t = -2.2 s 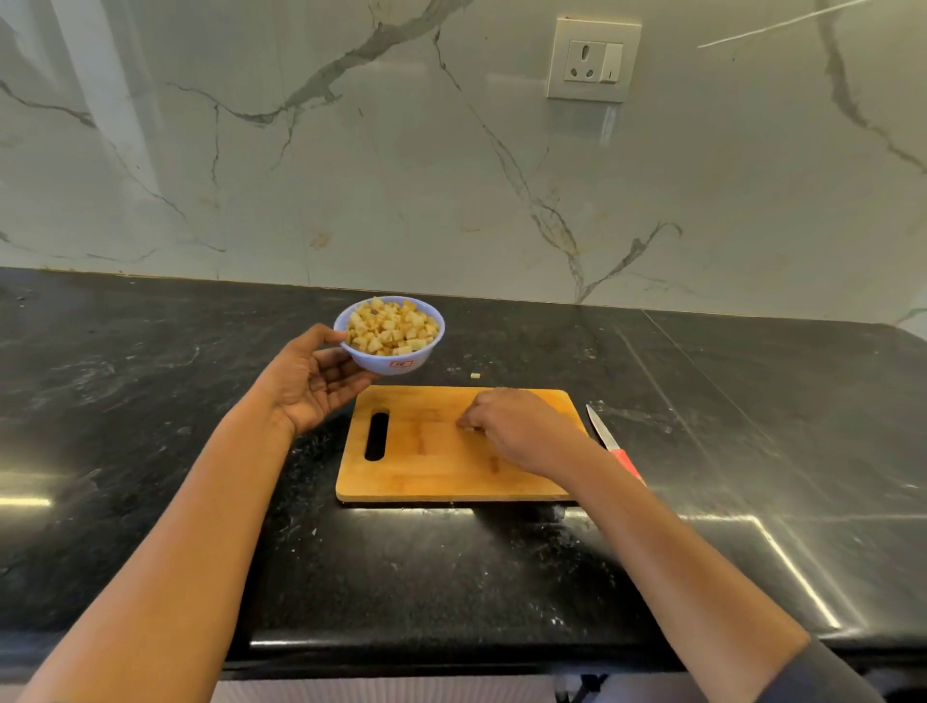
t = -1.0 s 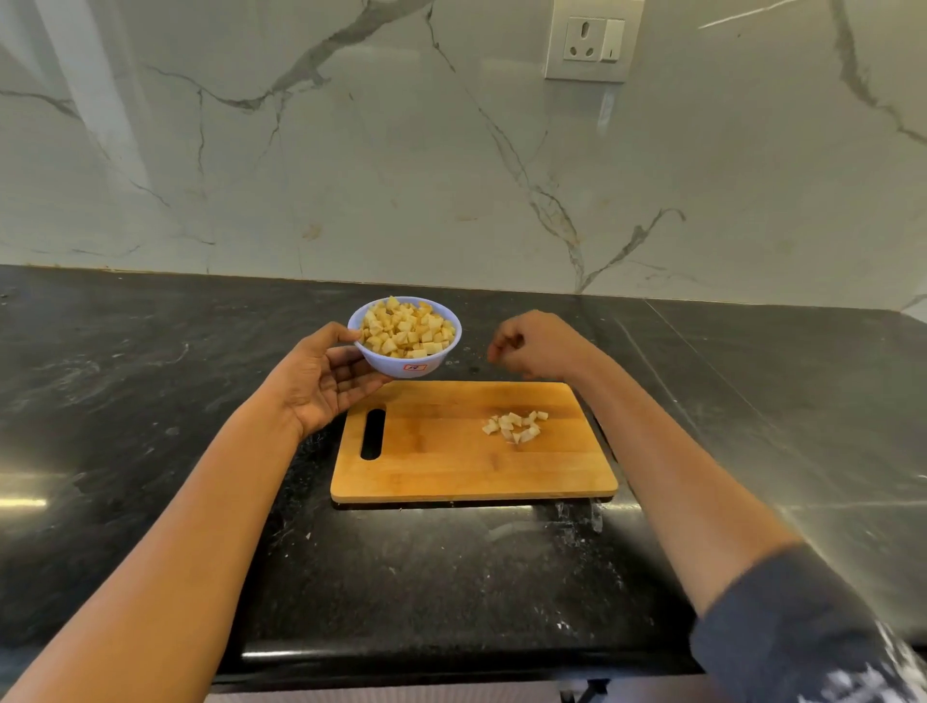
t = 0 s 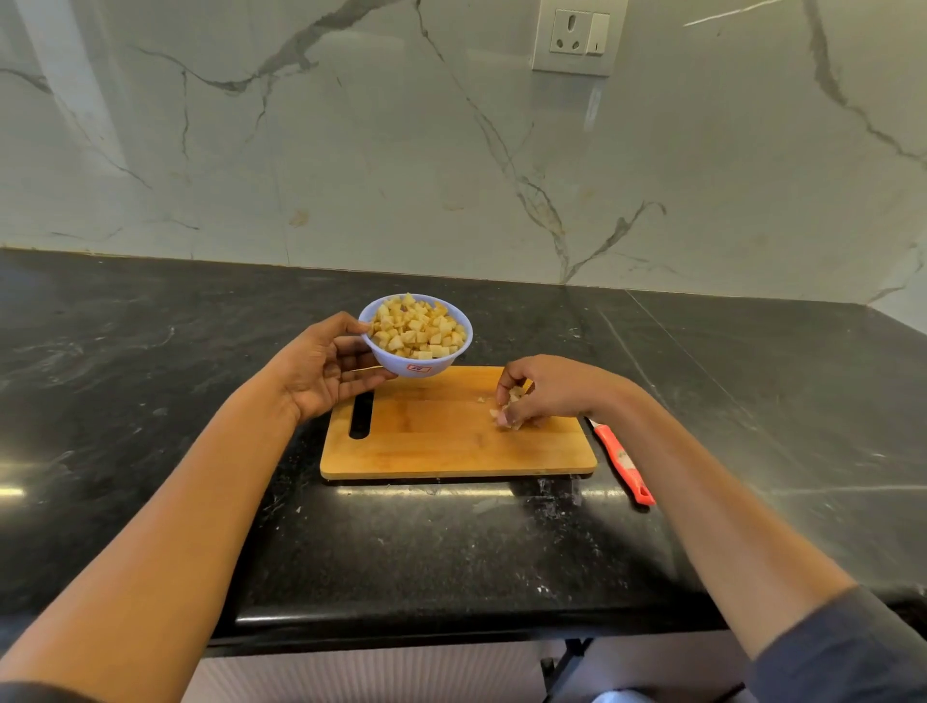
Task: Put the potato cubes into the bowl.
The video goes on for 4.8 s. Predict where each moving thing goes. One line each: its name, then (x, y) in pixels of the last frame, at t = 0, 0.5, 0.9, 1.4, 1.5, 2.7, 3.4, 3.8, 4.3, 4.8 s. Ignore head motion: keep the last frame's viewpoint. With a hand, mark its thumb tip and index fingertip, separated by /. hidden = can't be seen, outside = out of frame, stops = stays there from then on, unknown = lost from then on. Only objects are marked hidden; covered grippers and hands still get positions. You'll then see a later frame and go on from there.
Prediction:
light blue bowl of potato cubes: (416, 333) (419, 342) (422, 348) (428, 362) (428, 364) (424, 373) (430, 377) stops
small bunch of potato cubes: (508, 409) (499, 415) (513, 371) (449, 308) (446, 315) hidden hidden hidden hidden hidden
small bunch of potato cubes: (499, 417) (499, 417) (499, 417) (499, 417) (499, 417) hidden (517, 438) (522, 392) hidden hidden
few small potato cubes: hidden hidden (514, 416) (514, 416) (514, 416) (514, 416) (514, 416) (514, 416) (514, 416) (530, 448)
left hand: (372, 328)/(390, 339) (378, 334)/(392, 347) (382, 340)/(395, 352) (387, 354)/(396, 367) (387, 355)/(393, 368) (378, 351)/(386, 363) (387, 354)/(391, 363) (384, 355)/(388, 368) (387, 359)/(391, 369) (388, 364)/(394, 372)
right hand: (499, 417)/(496, 404) (490, 423)/(487, 416) (502, 362)/(496, 362) (449, 288)/(432, 301) (449, 300)/(431, 309) (506, 444)/(485, 427) (505, 435)/(499, 427) (524, 388)/(516, 386) (447, 301)/(434, 303) (536, 434)/(499, 423)

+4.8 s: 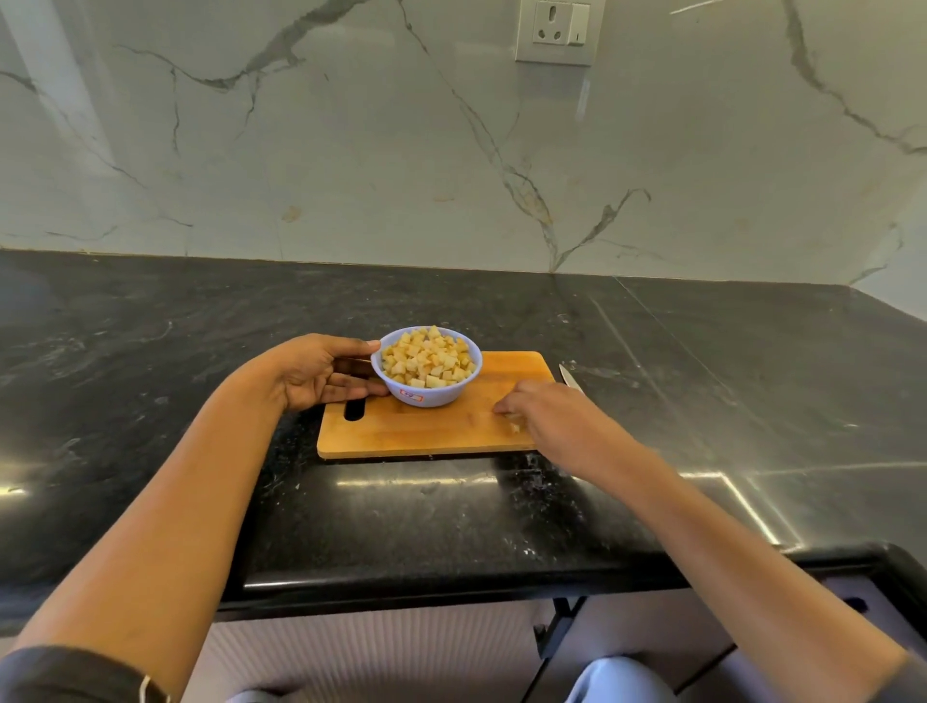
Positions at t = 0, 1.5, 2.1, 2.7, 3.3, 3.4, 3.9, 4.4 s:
light blue bowl of potato cubes: (426, 365) (447, 375) (446, 374) (449, 374) (449, 375) (448, 374) (466, 370) (466, 370)
red-handled knife: (582, 397) (582, 397) (582, 397) (582, 397) (582, 397) (582, 397) (582, 397) (620, 424)
few small potato cubes: (514, 420) (448, 318) hidden hidden hidden hidden hidden hidden
left hand: (381, 350)/(387, 358) (396, 360)/(404, 367) (395, 357)/(405, 365) (397, 358)/(406, 365) (396, 360)/(406, 365) (396, 360)/(405, 365) (373, 356)/(371, 343) (426, 442)/(378, 373)
right hand: (524, 412)/(489, 403) (457, 316)/(442, 316) (457, 317)/(444, 319) (478, 347)/(466, 344) (472, 319)/(445, 329) (473, 319)/(447, 332) (606, 418)/(603, 409) (592, 430)/(609, 413)

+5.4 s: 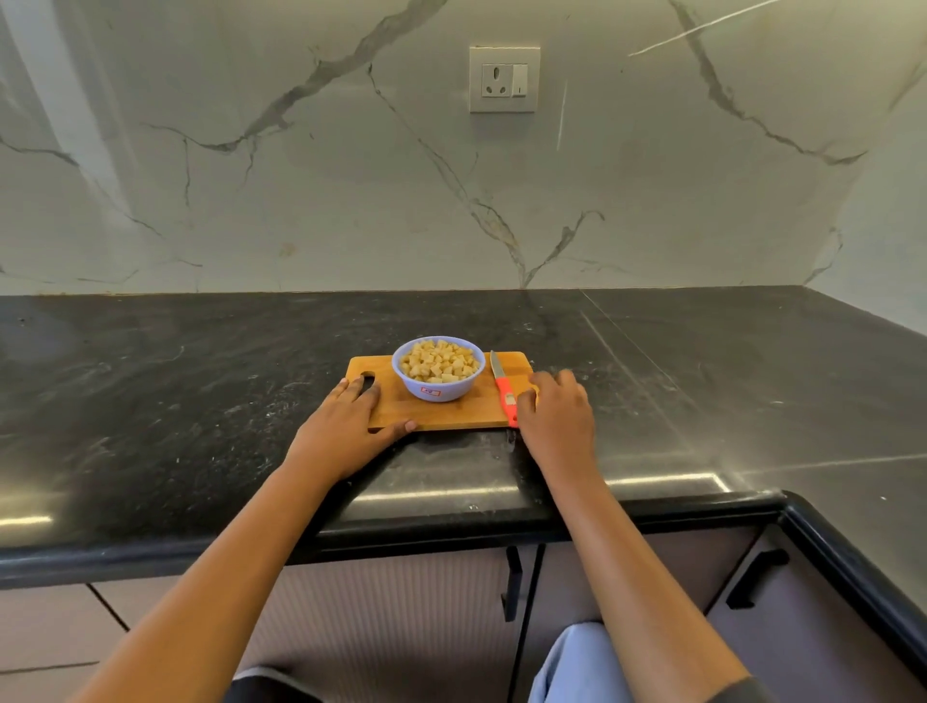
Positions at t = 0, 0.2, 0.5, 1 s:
left hand: (414, 421)/(378, 377) (411, 422)/(375, 382) (407, 427)/(374, 383) (400, 424)/(368, 398)
right hand: (531, 385)/(533, 377) (501, 402)/(512, 375) (482, 420)/(523, 377) (485, 427)/(533, 392)

